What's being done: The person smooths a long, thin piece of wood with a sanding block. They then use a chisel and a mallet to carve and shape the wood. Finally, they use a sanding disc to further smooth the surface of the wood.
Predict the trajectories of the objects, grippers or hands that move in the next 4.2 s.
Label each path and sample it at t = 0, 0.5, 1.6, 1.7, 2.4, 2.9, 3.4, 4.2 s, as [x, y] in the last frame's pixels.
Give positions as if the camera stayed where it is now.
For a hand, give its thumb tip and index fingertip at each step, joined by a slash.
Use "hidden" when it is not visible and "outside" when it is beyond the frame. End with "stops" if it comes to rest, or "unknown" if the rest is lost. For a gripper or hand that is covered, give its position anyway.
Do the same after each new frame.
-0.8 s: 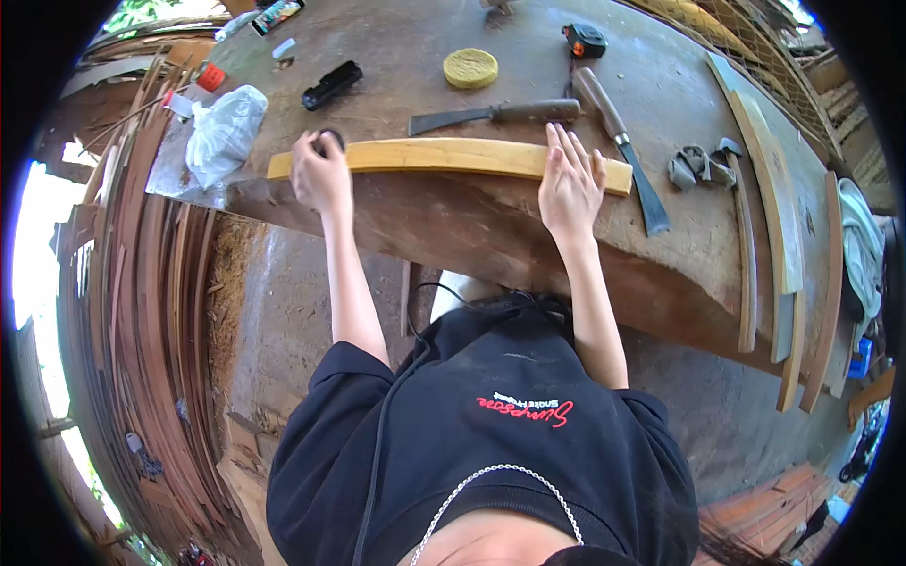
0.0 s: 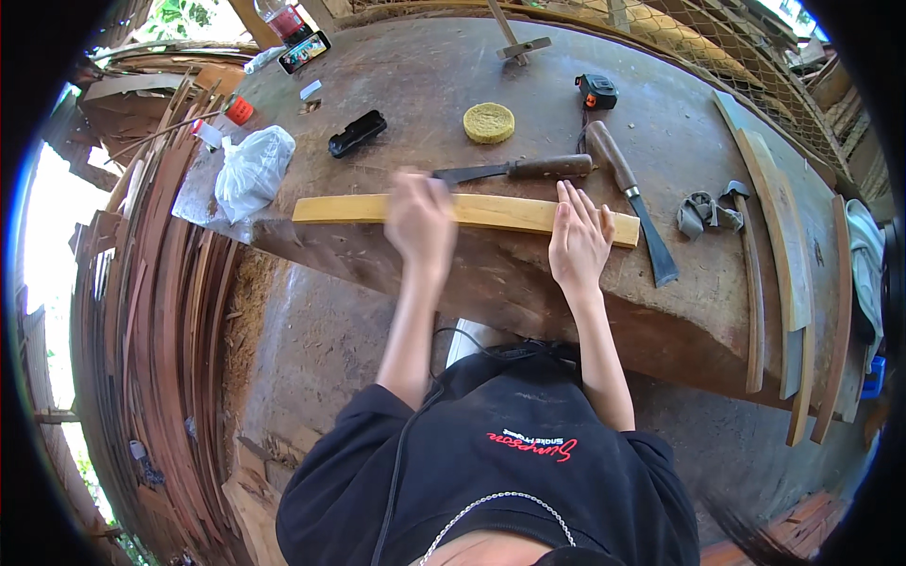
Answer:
small dark sanding block: [429, 184] [394, 182] [338, 193] [424, 184] [507, 196] [336, 187] [293, 204] [367, 189]
left hand: [434, 182]/[425, 184] [399, 176]/[392, 176] [343, 185]/[341, 185] [424, 185]/[421, 183] [489, 191]/[485, 184] [337, 181]/[334, 183] [291, 198]/[295, 201] [342, 188]/[341, 188]

